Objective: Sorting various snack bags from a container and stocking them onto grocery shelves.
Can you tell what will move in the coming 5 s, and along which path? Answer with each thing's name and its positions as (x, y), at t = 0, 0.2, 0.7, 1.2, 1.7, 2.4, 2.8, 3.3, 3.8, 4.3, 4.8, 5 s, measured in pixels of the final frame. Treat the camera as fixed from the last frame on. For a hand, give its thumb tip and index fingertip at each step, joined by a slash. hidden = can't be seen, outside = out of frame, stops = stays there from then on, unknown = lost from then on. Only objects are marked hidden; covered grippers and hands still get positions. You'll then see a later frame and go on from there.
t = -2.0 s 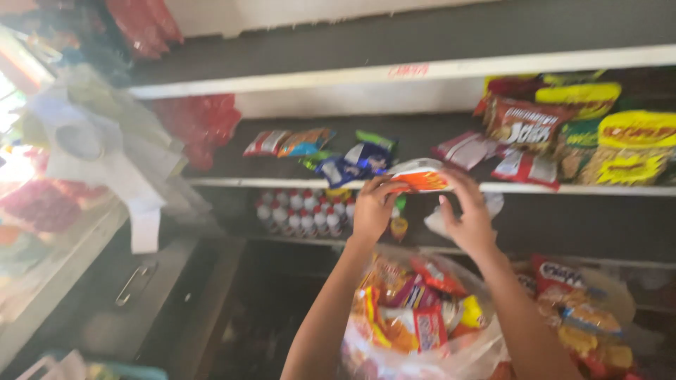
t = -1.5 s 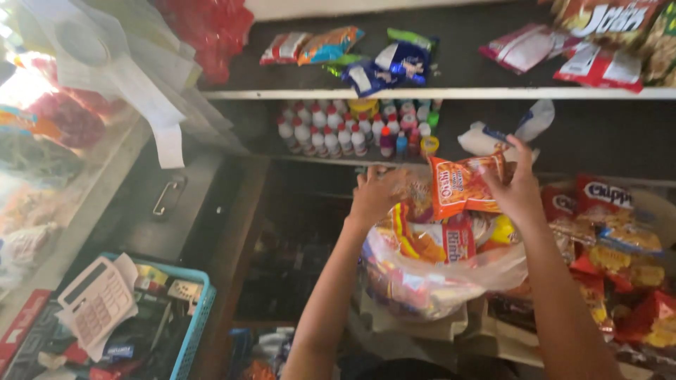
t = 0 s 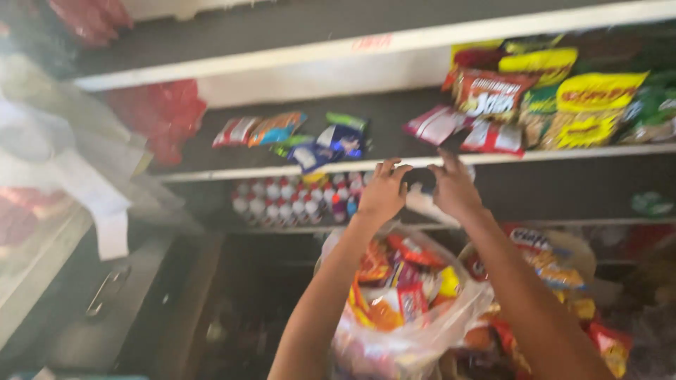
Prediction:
pink Magic snack packet: (437, 125) (437, 125) (447, 112) (442, 112) (421, 203) (364, 291) (387, 296) (383, 272) stops
translucent plastic bag of snacks: (401, 306) (401, 306) (401, 306) (401, 306) (401, 306) (379, 293) (382, 297) (380, 290) (378, 288) (379, 289) (382, 288) (370, 289)
left hand: (404, 187)/(410, 168) (428, 152)/(435, 124) (423, 151)/(419, 123) (429, 148)/(392, 116) (418, 210)/(396, 190) (377, 329)/(388, 315) (378, 323)/(389, 310) (372, 320)/(377, 312) (367, 315)/(373, 307) (372, 314)/(377, 305) (373, 318)/(377, 307) (377, 327)/(378, 307)
right hand: (439, 183)/(430, 163) (434, 180)/(427, 151) (439, 165)/(437, 143) (448, 170)/(439, 135) (435, 214)/(450, 178) (387, 291)/(385, 260) (412, 321)/(393, 306) (399, 315)/(389, 308) (400, 313)/(385, 309) (409, 317)/(395, 313) (411, 305)/(410, 306) (401, 293)/(396, 298)

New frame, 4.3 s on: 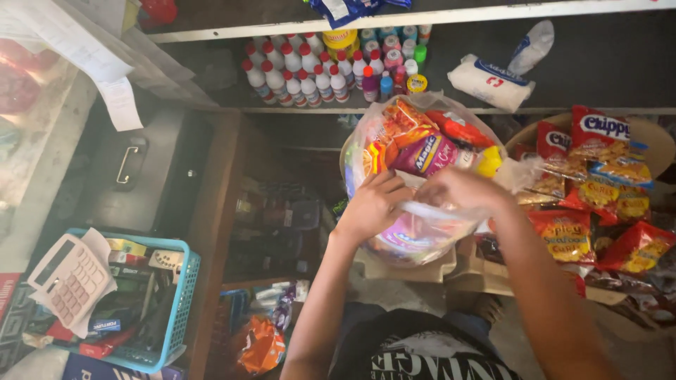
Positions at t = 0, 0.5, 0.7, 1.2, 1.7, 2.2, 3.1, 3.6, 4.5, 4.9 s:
blue and green snack packet: (343, 9) (343, 9) (343, 9) (343, 9) outside outside outside outside outside outside
translucent plastic bag of snacks: (425, 177) (425, 177) (419, 174) (405, 194) stops
left hand: (403, 207)/(410, 198) (404, 212)/(410, 200) (409, 220)/(411, 200) (343, 48)/(344, 20) outside outside outside (330, 1)/outside outside outside
right hand: (436, 214)/(422, 210) (437, 203)/(436, 205) (431, 190)/(425, 195) (410, 55)/(392, 32) outside outside outside outside outside outside

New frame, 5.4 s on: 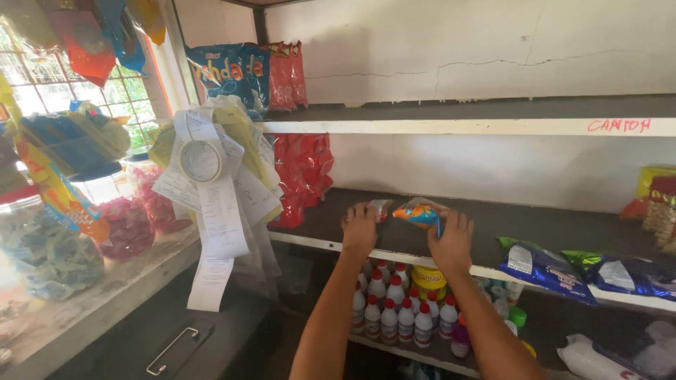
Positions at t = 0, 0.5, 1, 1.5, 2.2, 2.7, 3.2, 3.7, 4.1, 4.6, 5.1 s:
blue and green snack packet: (625, 274) (625, 274) (625, 274) (625, 274) (604, 287) (644, 292) stops
small red and white snack packet: (375, 211) (380, 236) (404, 251) (408, 255) stops
orange and light blue snack packet: (420, 215) (462, 226) (428, 247) (491, 263) (486, 268) stops
red and white snack packet: hidden hidden hidden hidden outside outside outside outside (669, 303) stops
brown Mang Juan chicharron bag: (663, 209) (663, 209) (663, 209) (663, 209) (663, 209) (663, 209) outside outside outside outside outside
left hand: (371, 225)/(372, 212) (402, 248)/(405, 224) (411, 268)/(408, 236) (487, 271)/(487, 228) (663, 341)/(660, 290) outside outside outside outside outside outside
right hand: (434, 228)/(443, 215) (423, 225)/(410, 204) (443, 276)/(430, 231) (509, 286)/(495, 210) outside outside outside outside outside outside outside

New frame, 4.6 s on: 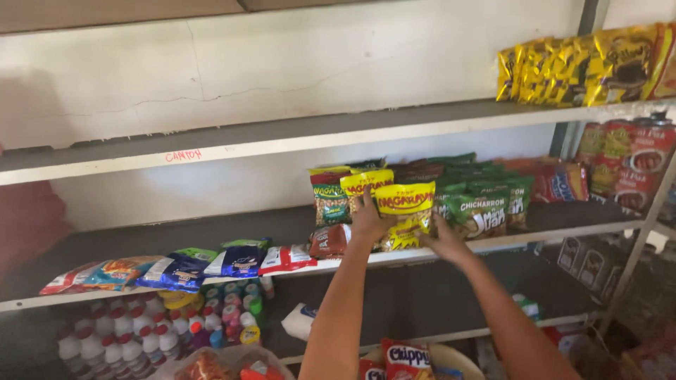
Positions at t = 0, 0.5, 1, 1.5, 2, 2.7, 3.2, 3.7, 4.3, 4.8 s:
yellow Nagaraya nut bag: (406, 214) (409, 228) (417, 241) (432, 241) (435, 245) (436, 238) (439, 246) (445, 277) (362, 333) outside
translucent plastic bag of snacks: (224, 367) (224, 367) (224, 367) (224, 367) (224, 367) (224, 367) (224, 367) (224, 367) (224, 367) outside
left hand: (399, 220)/(363, 186) (395, 235)/(386, 206) (386, 255)/(382, 228) (386, 253)/(390, 228) (393, 268)/(395, 228) (430, 272)/(432, 241) (419, 271)/(423, 266) (430, 311)/(433, 306) outside/(299, 374) outside
right hand: (414, 234)/(430, 207) (407, 247)/(408, 221) (414, 254)/(424, 233) (429, 255)/(434, 226) (438, 259)/(453, 209) (459, 280)/(449, 244) (491, 255)/(467, 272) (458, 280)/(443, 279) (372, 332)/(379, 304) outside

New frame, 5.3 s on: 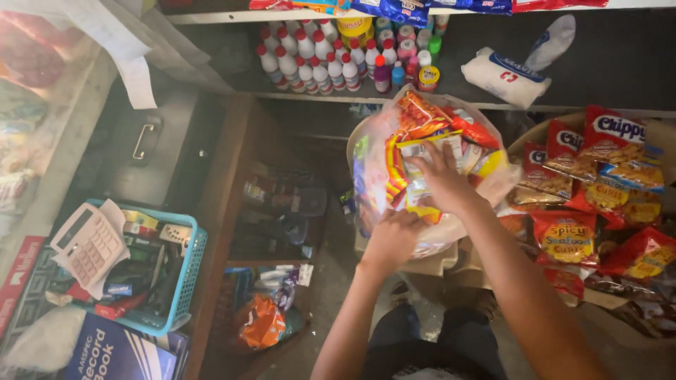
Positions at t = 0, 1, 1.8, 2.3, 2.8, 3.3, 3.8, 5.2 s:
blue and green snack packet: outside outside outside outside outside (447, 30) (457, 137) (412, 177)
yellow Nagaraya nut bag: (433, 172) (429, 161) (431, 164) (427, 155) (439, 192) stops
translucent plastic bag of snacks: (431, 176) (429, 163) (428, 160) (427, 167) (424, 190) stops
left hand: (417, 236)/(426, 225) (419, 227)/(427, 209) (414, 231)/(427, 219) (420, 231)/(428, 210) (444, 85)/(451, 65) (404, 35)/(441, 32) (436, 156)/(423, 106) (395, 167)/(399, 145)
right hand: (419, 202)/(406, 158) (435, 197)/(404, 162) (439, 206)/(405, 183) (431, 195)/(415, 171) (477, 63)/(475, 22) (482, 114)/(475, 60) (492, 136)/(514, 112) (423, 131)/(422, 101)

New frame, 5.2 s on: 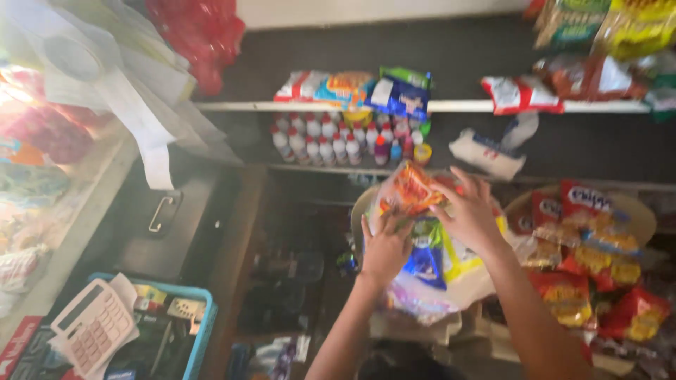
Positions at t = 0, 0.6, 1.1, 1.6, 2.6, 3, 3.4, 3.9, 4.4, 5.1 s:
blue and green snack packet: (401, 94) (412, 100) (420, 182) (477, 240) (489, 284) (500, 275) (512, 275) (497, 275) (488, 279) (490, 282)
translucent plastic bag of snacks: (438, 248) (438, 248) (438, 248) (438, 248) (461, 256) (469, 250) (486, 249) (475, 249) (467, 253) (474, 265)
left hand: (408, 242)/(410, 222) (405, 165)/(391, 153) (410, 175)/(398, 162) (467, 241)/(439, 197) (466, 286)/(496, 267) (483, 281)/(500, 254) (478, 326)/(487, 298) (462, 312)/(472, 303) (465, 314)/(470, 304) (462, 318)/(464, 307)
right hand: (432, 211)/(431, 187) (418, 159)/(416, 121) (453, 239)/(433, 209) (494, 236)/(499, 230) (539, 250)/(549, 238) (537, 243)/(545, 233) (515, 245)/(520, 222) (522, 259)/(509, 234) (496, 289)/(486, 260) (490, 287)/(489, 252)

